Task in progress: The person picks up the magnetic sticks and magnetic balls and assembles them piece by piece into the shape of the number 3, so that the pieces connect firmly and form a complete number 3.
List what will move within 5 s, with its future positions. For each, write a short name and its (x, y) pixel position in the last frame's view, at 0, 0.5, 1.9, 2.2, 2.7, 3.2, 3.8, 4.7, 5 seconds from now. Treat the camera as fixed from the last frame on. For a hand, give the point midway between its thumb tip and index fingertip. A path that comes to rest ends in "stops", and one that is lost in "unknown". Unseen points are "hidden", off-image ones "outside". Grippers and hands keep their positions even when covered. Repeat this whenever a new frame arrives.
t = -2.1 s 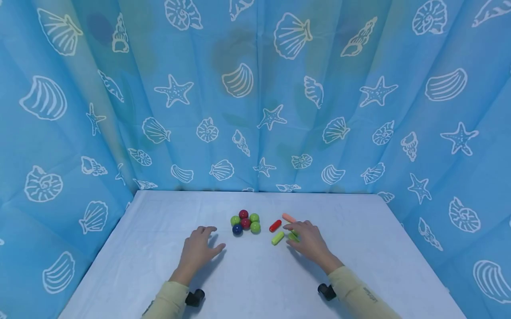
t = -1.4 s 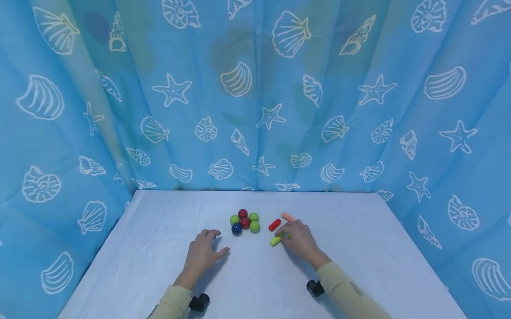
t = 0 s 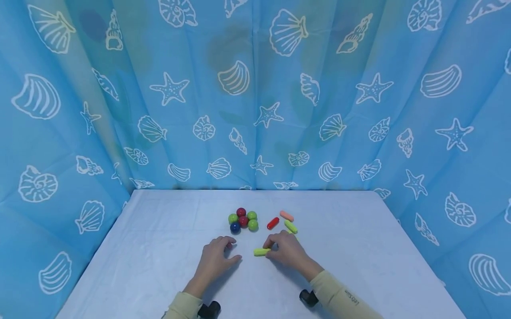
yellow-green magnetic stick: (262, 252) (258, 258) (255, 262) stops
green magnetic ball: (253, 226) (253, 226) (253, 226) (253, 226) (253, 226) (253, 226) (253, 225) (259, 234) (262, 239)
left hand: (244, 246) (251, 252) (255, 258) stops
right hand: (269, 249) (265, 254) (262, 259) (263, 253) (264, 234) (261, 223) (255, 222) (261, 230) (264, 235)

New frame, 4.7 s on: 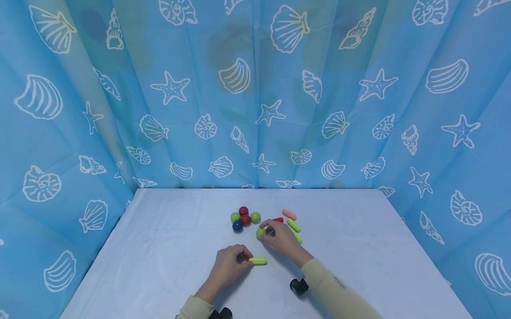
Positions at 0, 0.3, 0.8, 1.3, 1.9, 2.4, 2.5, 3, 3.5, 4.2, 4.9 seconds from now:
green magnetic ball: (261, 233) (264, 238) (268, 246) (271, 251) (270, 255) stops
left hand: (257, 256) (257, 256) (257, 256) (256, 255) (255, 253) (255, 253) (255, 253) (253, 247) (244, 240) (241, 224) (243, 223)
right hand: (263, 229) (266, 233) (270, 242) (273, 246) (272, 250) stops

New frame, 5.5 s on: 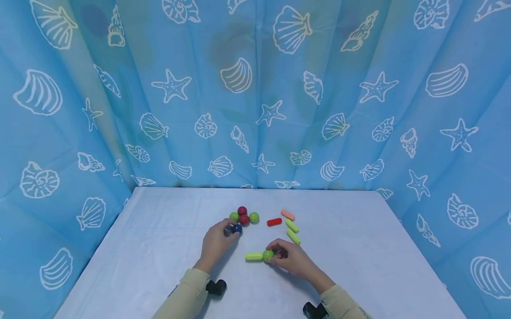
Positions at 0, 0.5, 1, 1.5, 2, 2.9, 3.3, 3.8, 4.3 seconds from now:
blue magnetic ball: (237, 229) (238, 235) (237, 240) (237, 249) (240, 255) (239, 254) (239, 254) (242, 254) hidden
left hand: (242, 227) (243, 232) (243, 236) (243, 244) (245, 250) (246, 247) (253, 246) (264, 248) (269, 249)

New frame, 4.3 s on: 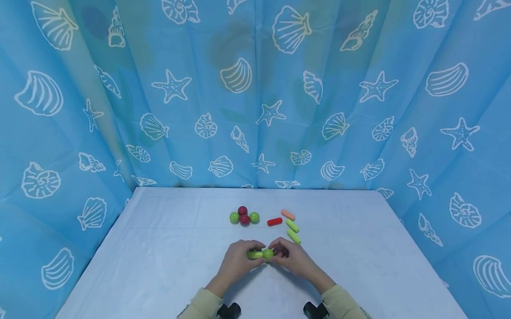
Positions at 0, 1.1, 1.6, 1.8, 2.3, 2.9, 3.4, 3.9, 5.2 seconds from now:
yellow-green magnetic stick: (294, 237) (294, 237) (294, 237) (294, 237) (293, 235) (287, 238) (280, 243) (279, 242) (270, 240)
right hand: (272, 250) (276, 247) (288, 236) (293, 232) (296, 231) (290, 234) (280, 238) (279, 239) (272, 235)

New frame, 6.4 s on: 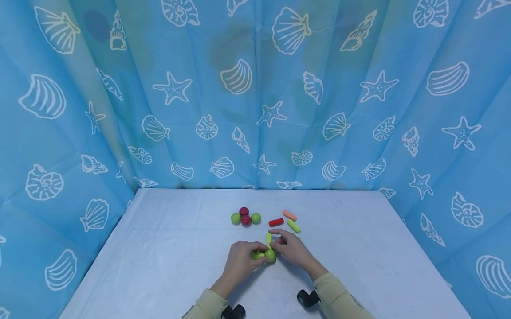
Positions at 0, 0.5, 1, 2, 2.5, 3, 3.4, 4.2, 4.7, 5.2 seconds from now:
green magnetic ball: (256, 218) (256, 218) (256, 218) (256, 218) (255, 218) (258, 222) (262, 226) (271, 225) (270, 228) (269, 229)
right hand: (273, 234) (278, 229) (277, 227) (266, 214) (259, 215) (261, 218) (265, 222) (274, 221) (273, 225) (273, 226)

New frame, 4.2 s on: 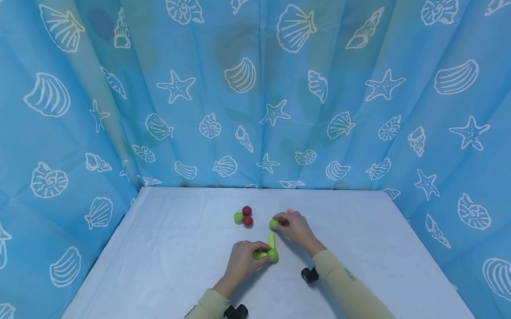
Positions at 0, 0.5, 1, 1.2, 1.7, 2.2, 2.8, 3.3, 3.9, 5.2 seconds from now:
yellow-green magnetic stick: (298, 225) (298, 225) (298, 225) (298, 225) (298, 225) (298, 225) (298, 225) (296, 226) (290, 236) (283, 221)
right hand: (276, 221) (276, 224) (275, 225) (275, 225) (275, 225) (282, 223) (296, 220) (297, 223) (290, 232) (285, 219)

